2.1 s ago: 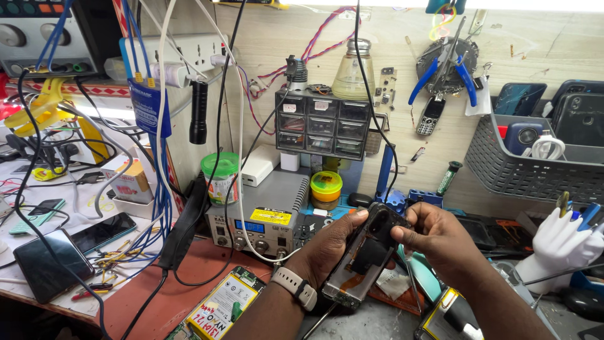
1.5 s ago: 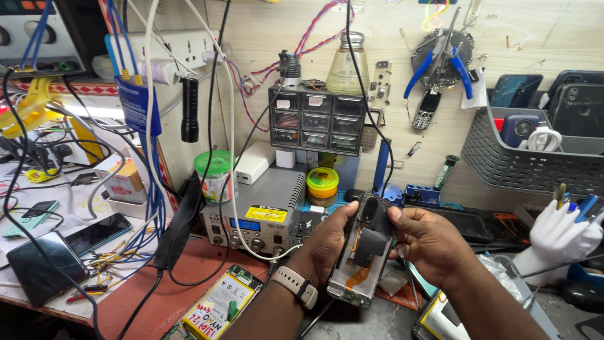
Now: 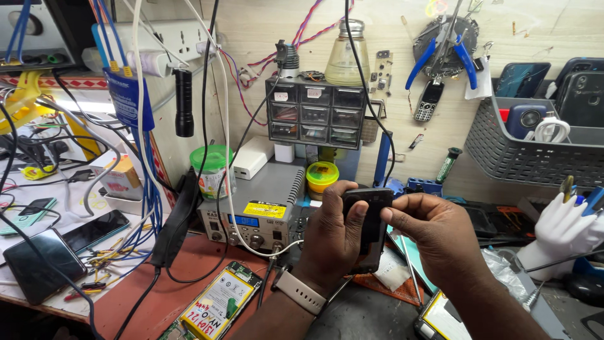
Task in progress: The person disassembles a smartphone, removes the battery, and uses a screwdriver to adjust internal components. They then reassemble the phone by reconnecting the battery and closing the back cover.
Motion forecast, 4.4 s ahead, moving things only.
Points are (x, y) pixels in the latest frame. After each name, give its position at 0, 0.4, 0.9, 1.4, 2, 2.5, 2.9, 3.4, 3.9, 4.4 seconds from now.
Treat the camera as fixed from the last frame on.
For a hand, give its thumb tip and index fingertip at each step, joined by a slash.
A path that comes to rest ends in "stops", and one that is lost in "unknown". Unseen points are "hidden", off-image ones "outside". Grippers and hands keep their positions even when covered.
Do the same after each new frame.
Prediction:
black smartphone with back cover removed: (368, 229) (367, 225) (360, 216) (361, 215) (362, 213) (363, 213) (362, 219) (333, 218) (361, 245) (357, 238)
left hand: (364, 204)/(353, 186) (359, 204)/(346, 183) (362, 201)/(344, 198) (362, 200)/(339, 201) (362, 202)/(335, 201) (362, 204)/(337, 203) (371, 215)/(342, 203) (334, 190)/(332, 193) (357, 217)/(346, 206) (357, 226)/(348, 198)
right hand: (388, 215)/(390, 211) (386, 216)/(388, 211) (366, 227)/(371, 222) (364, 220)/(371, 216) (362, 218)/(366, 214) (362, 220)/(370, 215) (368, 230)/(376, 225) (385, 203)/(395, 197) (362, 224)/(363, 204) (392, 203)/(395, 193)

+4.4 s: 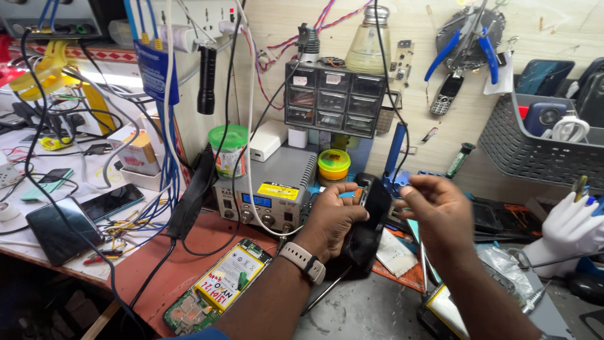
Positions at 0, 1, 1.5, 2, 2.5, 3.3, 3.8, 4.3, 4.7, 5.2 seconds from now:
black smartphone with back cover removed: (367, 225) (341, 195) (342, 195) (342, 197) (344, 201) (346, 193) (345, 195) (345, 196) (344, 201) (344, 195)
left hand: (368, 213)/(360, 186) (328, 167)/(340, 181) (331, 169)/(335, 178) (332, 170)/(336, 178) (333, 173)/(338, 183) (340, 169)/(335, 177) (333, 169)/(338, 176) (336, 172)/(337, 178) (336, 173)/(336, 181) (346, 173)/(332, 179)
right hand: (405, 193)/(408, 183) (365, 222)/(348, 208) (367, 217)/(352, 207) (366, 221)/(352, 212) (368, 223)/(357, 217) (373, 216)/(367, 203) (375, 217)/(360, 210) (370, 221)/(356, 223) (366, 220)/(362, 229) (373, 217)/(371, 217)

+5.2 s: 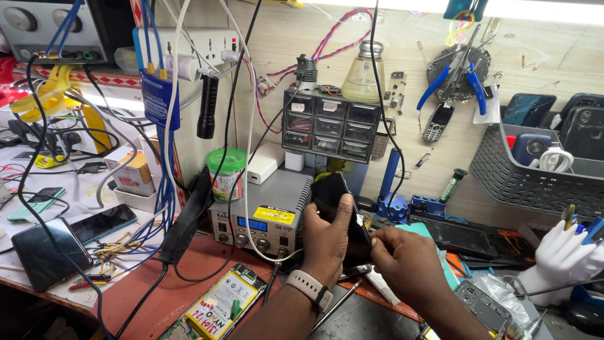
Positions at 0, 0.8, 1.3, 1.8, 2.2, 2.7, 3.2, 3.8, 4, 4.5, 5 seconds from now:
black smartphone with back cover removed: (344, 217) (348, 216) (354, 221) (360, 224) (356, 220) (344, 214) stops
left hand: (347, 196)/(333, 201) (355, 198)/(349, 198) (377, 215)/(362, 197) (384, 225)/(365, 202) (380, 223)/(335, 187) (365, 203)/(324, 186) (362, 201)/(333, 187) (363, 202)/(337, 191) (365, 204)/(336, 191) (364, 203)/(323, 193) (353, 197)/(344, 192)
right hand: (374, 241)/(371, 241) (376, 250)/(365, 248) (372, 268)/(369, 266) (372, 272)/(379, 277) (372, 269)/(377, 274) (369, 241)/(363, 241) (367, 244)/(360, 245) (369, 243)/(365, 251) (370, 245)/(369, 248) (373, 246)/(374, 245) (366, 237)/(365, 236)

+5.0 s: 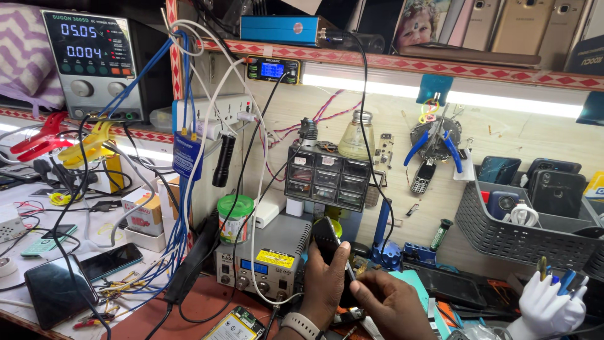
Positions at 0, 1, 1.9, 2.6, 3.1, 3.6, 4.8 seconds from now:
black smartphone with back cover removed: (336, 259) (340, 273) (348, 276) (341, 275) (345, 280) (353, 286) (353, 301)
left hand: (345, 244)/(336, 240) (344, 244)/(352, 256) (352, 251)/(342, 246) (339, 242)/(344, 264) (343, 241)/(352, 260) (353, 251)/(359, 274) (365, 275)/(361, 301)
right hand: (356, 284)/(356, 283) (360, 282)/(356, 274) (362, 283)/(366, 288) (369, 286)/(369, 287) (372, 285)/(376, 279) (361, 315)/(364, 293) (345, 334)/(345, 320)

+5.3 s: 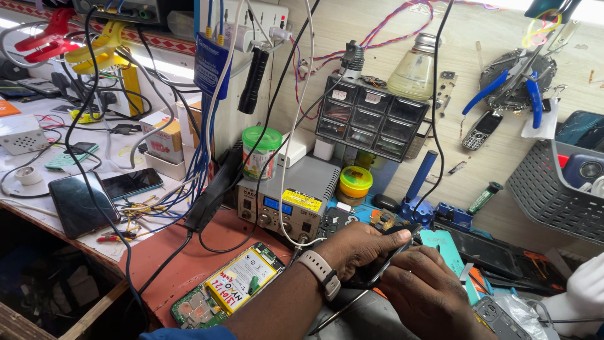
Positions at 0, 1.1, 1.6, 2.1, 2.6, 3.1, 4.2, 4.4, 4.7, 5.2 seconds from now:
black smartphone with back cover removed: (389, 257) (387, 258) (390, 251) (395, 254) (391, 253) (390, 256) (415, 229) (419, 224) (389, 209) (392, 214)
left hand: (404, 233)/(392, 257) (411, 253)/(393, 252) (405, 224)/(395, 245) (408, 226)/(402, 252) (407, 229)/(399, 255) (407, 230)/(399, 255) (423, 219)/(407, 209) (428, 225)/(408, 206) (412, 218)/(390, 186) (419, 225)/(393, 183)
right hand: (376, 286)/(381, 276) (378, 290)/(384, 294) (382, 284)/(394, 270) (384, 284)/(389, 271) (383, 283)/(384, 273) (382, 284)/(382, 281) (429, 267)/(423, 251) (438, 266)/(430, 248) (411, 248)/(398, 237) (410, 246)/(396, 249)

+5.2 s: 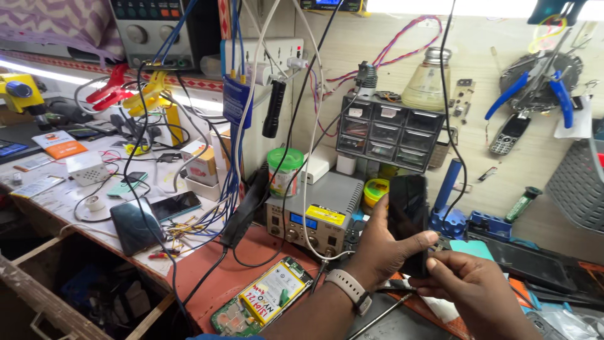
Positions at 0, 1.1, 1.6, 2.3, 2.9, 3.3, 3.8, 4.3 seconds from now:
black smartphone with back cover removed: (410, 225) (409, 224) (409, 223) (422, 235) (418, 234) (419, 235) (417, 229) (414, 224)
left hand: (433, 235)/(407, 195) (435, 243)/(381, 195) (434, 240)/(384, 190) (442, 256)/(428, 206) (441, 252)/(409, 203) (441, 255)/(395, 198) (440, 249)/(387, 193) (442, 245)/(384, 194)
right hand: (432, 257)/(418, 260) (423, 259)/(420, 268) (422, 257)/(414, 264) (430, 279)/(415, 269) (431, 269)/(425, 274) (427, 269)/(423, 274) (423, 264)/(424, 272) (429, 262)/(432, 266)

